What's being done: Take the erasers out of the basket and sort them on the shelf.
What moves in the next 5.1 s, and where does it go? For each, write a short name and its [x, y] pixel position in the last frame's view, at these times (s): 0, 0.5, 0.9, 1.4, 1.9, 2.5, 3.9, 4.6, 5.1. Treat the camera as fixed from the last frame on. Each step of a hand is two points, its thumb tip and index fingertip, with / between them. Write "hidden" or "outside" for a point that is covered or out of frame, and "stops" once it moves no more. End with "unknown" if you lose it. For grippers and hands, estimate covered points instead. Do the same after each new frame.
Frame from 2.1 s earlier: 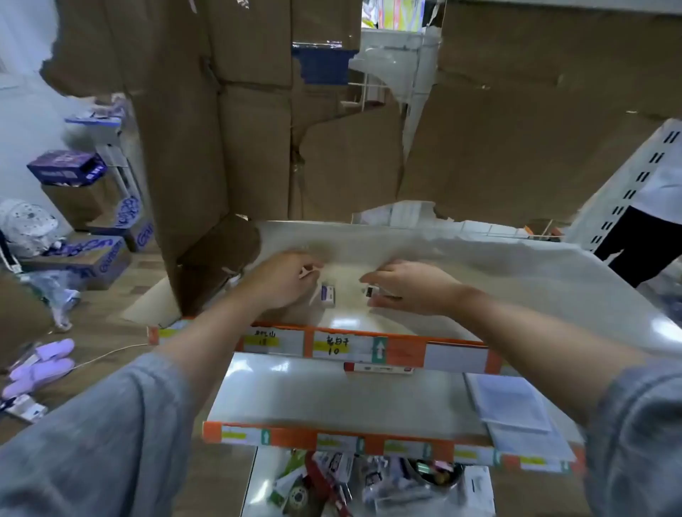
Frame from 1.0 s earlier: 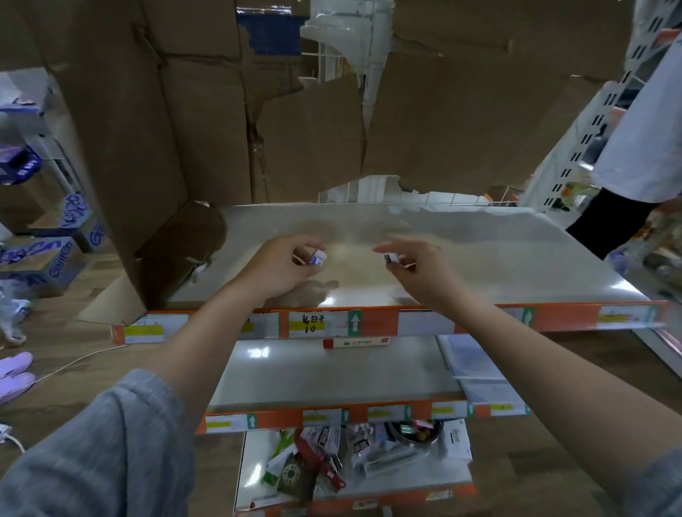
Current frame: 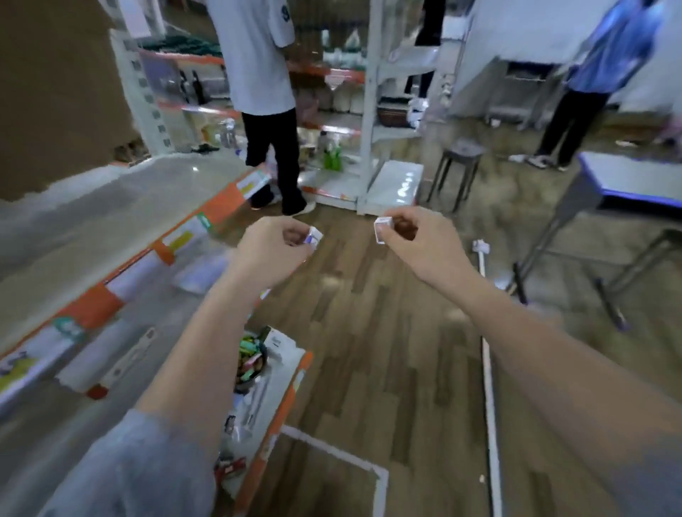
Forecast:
white eraser with blue sleeve: [313, 237] outside outside hidden hidden hidden hidden hidden hidden
white pencil sharpener: [383, 229] outside hidden hidden hidden hidden hidden hidden hidden
left hand: [315, 241]/[315, 232] outside outside unknown
right hand: [377, 224]/[376, 228] outside unknown

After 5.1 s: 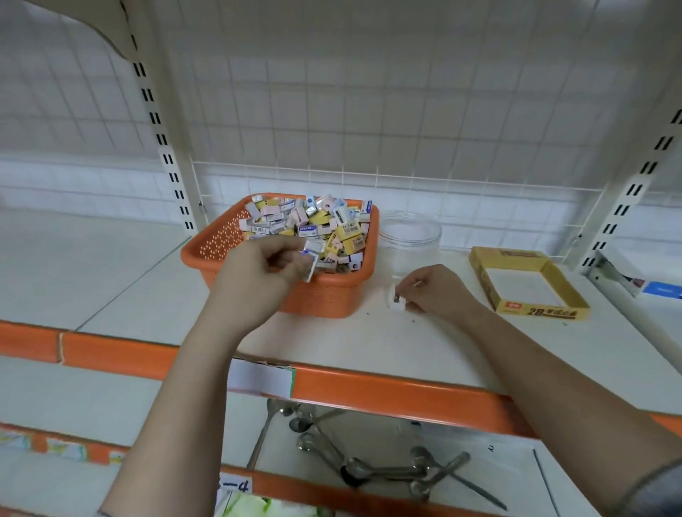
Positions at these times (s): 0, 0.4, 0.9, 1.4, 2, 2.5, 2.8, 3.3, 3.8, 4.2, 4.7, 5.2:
white eraser with blue sleeve: [310, 259] [363, 262] [597, 298] outside outside stops
white pencil sharpener: hidden hidden hidden hidden hidden hidden hidden hidden hidden [349, 201] [356, 222] [453, 241]
white eraser with blue sleeve: hidden hidden hidden hidden hidden hidden hidden hidden hidden hidden [285, 205] [342, 208]
left hand: [308, 255]/[308, 240] [366, 257]/[359, 244] [599, 296]/[593, 288] outside outside [680, 276]/outside [447, 215]/[456, 214] [249, 221]/[262, 221] [253, 222]/[266, 223] [284, 219]/[289, 205] [291, 214]/[292, 204] [349, 206]/[358, 194]
right hand: [400, 285]/[399, 296] [450, 276]/[444, 286] outside/[680, 314] outside outside outside [554, 282]/[548, 294] [340, 228]/[336, 227] [333, 215]/[351, 210] [342, 203]/[352, 198] [353, 216]/[356, 218] [449, 238]/[450, 231]

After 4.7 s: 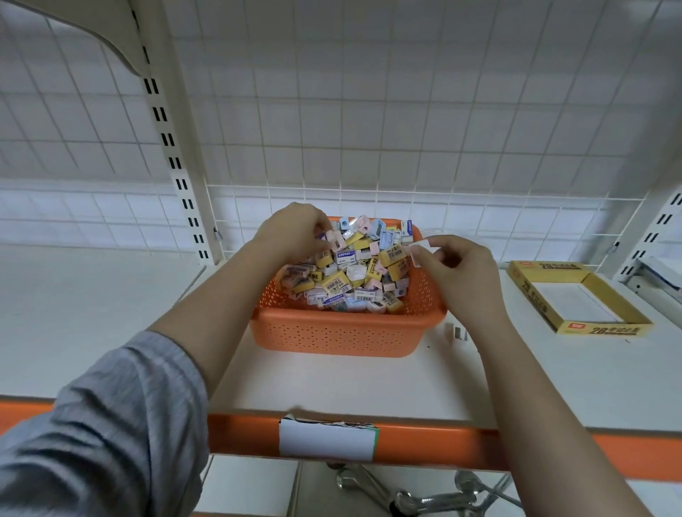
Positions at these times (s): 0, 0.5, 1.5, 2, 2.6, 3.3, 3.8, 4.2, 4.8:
white pencil sharpener: [420, 252] [536, 270] [484, 336] stops
white eraser with blue sleeve: [321, 230] [407, 239] [460, 364] [572, 324] outside outside stops
left hand: [330, 241]/[328, 229] [420, 237]/[423, 221] [485, 374]/[473, 346] [597, 330]/[587, 314] outside outside [602, 239]/[602, 239] [389, 238]/[394, 235] [335, 266]/[341, 261]
right hand: [415, 245]/[418, 248] [532, 267]/[530, 259] [481, 345]/[490, 349] outside/[675, 357] outside outside outside [473, 264]/[461, 275] [393, 256]/[383, 239]

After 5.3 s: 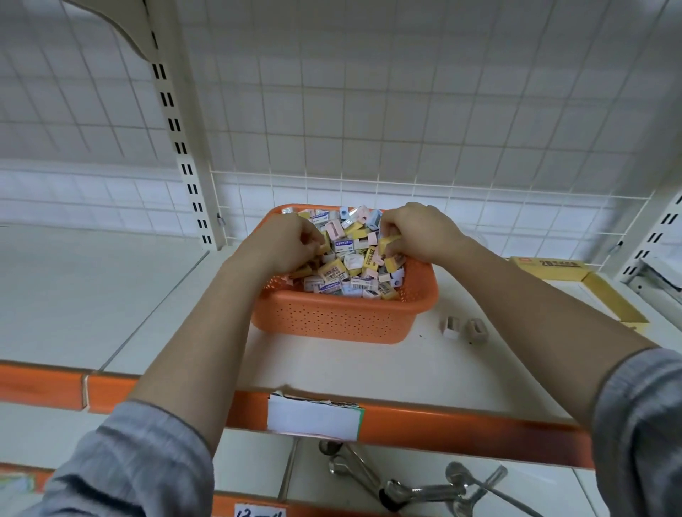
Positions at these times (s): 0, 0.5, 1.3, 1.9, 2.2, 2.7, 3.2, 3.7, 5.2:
yellow eraser: [388, 244] [458, 244] [489, 257] [543, 274] [605, 340] [618, 373] [623, 371] stops
white eraser with blue sleeve: hidden [406, 219] [404, 220] [448, 214] [536, 277] [662, 346] outside outside outside
left hand: [315, 241]/[324, 242] [384, 206]/[383, 194] [410, 235]/[409, 213] [463, 216]/[455, 215] [531, 264]/[533, 260] [647, 329]/[635, 318] outside outside [539, 273]/[552, 280]
right hand: [384, 247]/[385, 230] [454, 234]/[460, 235] [483, 246]/[490, 250] [544, 259]/[545, 257] [601, 333]/[600, 333] [622, 360]/[607, 358] outside outside [592, 302]/[598, 334]

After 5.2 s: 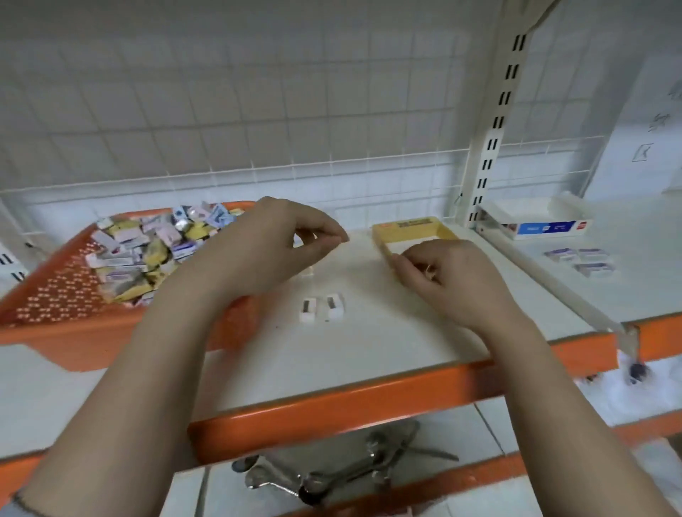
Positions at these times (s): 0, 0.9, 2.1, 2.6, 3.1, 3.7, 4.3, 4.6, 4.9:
blue pencil sharpener: hidden [225, 223] [233, 245] [260, 238] [347, 256] [346, 318] stops
blue pencil sharpener: hidden [202, 213] [212, 210] [220, 204] [266, 223] [308, 313] [324, 328] [321, 334] [321, 334]
left hand: [338, 238]/[353, 242] [132, 280]/[155, 275] [207, 215]/[217, 191] [219, 208]/[230, 185] [271, 223]/[273, 206] [314, 325]/[309, 286] [331, 331]/[324, 307] [274, 289]/[289, 277] [166, 244]/[183, 241]
right hand: [397, 255]/[417, 283] [216, 232]/[209, 214] [241, 239]/[214, 236] [266, 234]/[247, 227] [349, 245]/[342, 239] [356, 305]/[348, 313] [390, 288]/[381, 291] [343, 269]/[328, 266] [253, 219]/[242, 213]

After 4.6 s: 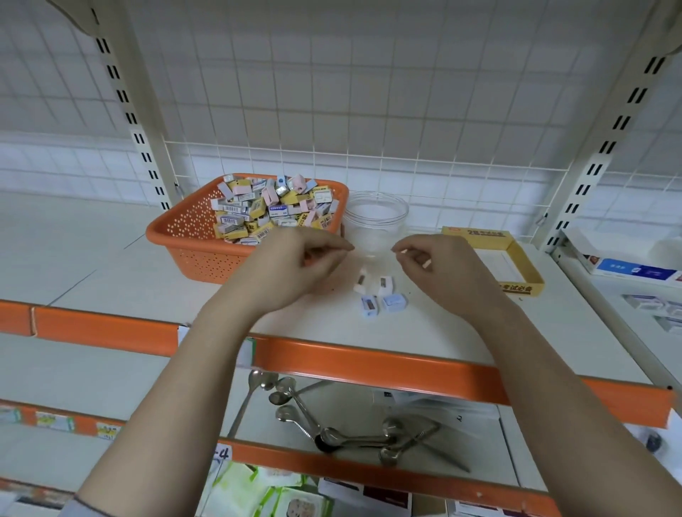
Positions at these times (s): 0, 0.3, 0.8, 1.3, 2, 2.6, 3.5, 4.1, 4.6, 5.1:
white pencil sharpener: [322, 194] [322, 194] [326, 195] [327, 191] [323, 205] [395, 260] [400, 280] [400, 280] hidden hidden
pink pencil sharpener: [297, 183] [297, 183] [297, 183] [297, 183] [298, 181] [323, 233] [353, 305] [348, 299] stops
left hand: [341, 253]/[355, 247] [271, 202]/[283, 202] [254, 205]/[267, 205] [276, 176]/[290, 171] [299, 186]/[306, 176] [328, 236]/[331, 221] [347, 294]/[346, 294] [312, 224]/[320, 232] [239, 198]/[248, 202] [240, 197]/[247, 204]
right hand: [401, 253]/[389, 248] [338, 196]/[330, 190] [324, 193]/[327, 180] [325, 192]/[328, 184] [321, 205]/[322, 198] [393, 255]/[390, 258] [403, 315]/[402, 320] [384, 311]/[386, 316] [296, 192]/[300, 194] [300, 209]/[302, 191]

